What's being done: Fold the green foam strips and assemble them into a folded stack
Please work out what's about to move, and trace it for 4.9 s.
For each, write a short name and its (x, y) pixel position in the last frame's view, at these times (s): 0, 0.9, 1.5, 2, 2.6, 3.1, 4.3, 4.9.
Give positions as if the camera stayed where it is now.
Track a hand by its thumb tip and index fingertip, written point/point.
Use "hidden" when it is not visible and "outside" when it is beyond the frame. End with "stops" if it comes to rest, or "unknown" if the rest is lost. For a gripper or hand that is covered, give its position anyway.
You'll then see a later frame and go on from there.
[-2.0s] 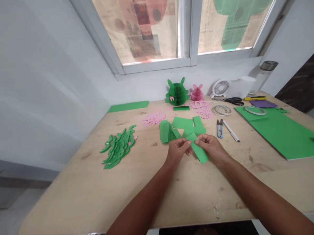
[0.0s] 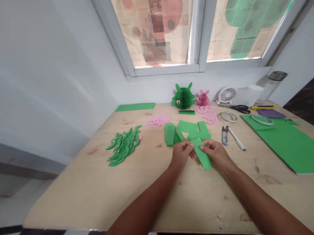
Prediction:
green foam strip: (201, 153) (203, 159) (205, 159) (205, 160) (204, 158) stops
left hand: (195, 144)/(194, 150) (198, 147)/(197, 155) (199, 148)/(198, 156) (199, 148)/(197, 156) (198, 147)/(196, 155) (197, 146)/(195, 155) (199, 149)/(197, 157) (198, 147)/(196, 154)
right hand: (199, 147)/(202, 148) (199, 147)/(201, 148) (202, 145)/(204, 147) (204, 143)/(205, 147) (202, 144)/(203, 148) (202, 143)/(202, 149) (204, 142)/(205, 148) (200, 145)/(203, 150)

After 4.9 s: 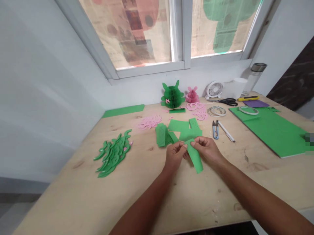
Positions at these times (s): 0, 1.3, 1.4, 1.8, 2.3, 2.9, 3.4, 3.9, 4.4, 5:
green foam strip: (194, 155) (192, 154) (192, 154) (193, 151) (192, 150) (192, 147) (190, 146) (191, 145) stops
left hand: (188, 145)/(187, 153) (184, 143)/(183, 146) (184, 142)/(183, 146) (189, 145)/(187, 150) (190, 145)/(188, 152) (189, 145)/(187, 152) (187, 143)/(184, 150) (188, 144)/(187, 150) (191, 148)/(189, 154) (189, 147)/(187, 153)

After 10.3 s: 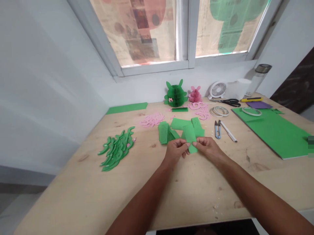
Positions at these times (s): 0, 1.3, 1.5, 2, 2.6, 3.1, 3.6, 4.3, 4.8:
left hand: (191, 144)/(188, 147) (191, 144)/(188, 148) (191, 144)/(188, 148) (191, 144)/(188, 147) (190, 144)/(188, 149) (190, 144)/(188, 149) (192, 146)/(189, 151) stops

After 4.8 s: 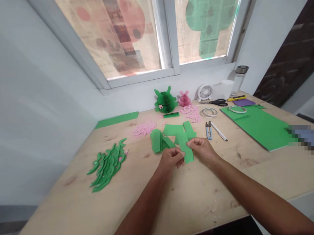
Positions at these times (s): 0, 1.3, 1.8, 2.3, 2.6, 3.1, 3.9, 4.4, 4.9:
green foam strip: (185, 148) (190, 151) (191, 154) (191, 154) (191, 154) (191, 153) (187, 150) (189, 154) (189, 154)
left hand: (186, 153)/(183, 158) (190, 156)/(186, 163) (191, 159)/(187, 165) (191, 159)/(187, 164) (191, 158)/(187, 165) (191, 158)/(187, 164) (186, 156)/(183, 162) (188, 158)/(184, 164) (188, 159)/(184, 164)

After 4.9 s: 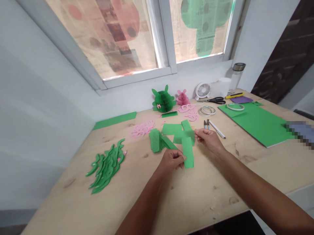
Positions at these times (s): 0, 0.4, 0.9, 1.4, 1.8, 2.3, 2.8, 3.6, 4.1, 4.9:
green foam strip: (188, 152) (183, 147) (183, 146) (179, 144) (185, 148) (191, 155) (186, 148) (186, 150) (182, 144) (178, 143)
left hand: (186, 157)/(183, 163) (183, 153)/(179, 158) (183, 152)/(179, 158) (180, 150)/(176, 156) (184, 153)/(181, 160) (190, 161)/(186, 165) (185, 153)/(181, 160) (186, 155)/(183, 162) (182, 150)/(178, 156) (178, 147)/(175, 154)
right hand: (194, 131)/(194, 135) (182, 148)/(190, 152) (186, 140)/(190, 146) (187, 143)/(192, 147) (181, 152)/(182, 153) (188, 138)/(189, 140) (183, 147)/(187, 152) (189, 136)/(192, 143) (182, 150)/(191, 154) (183, 152)/(191, 156)

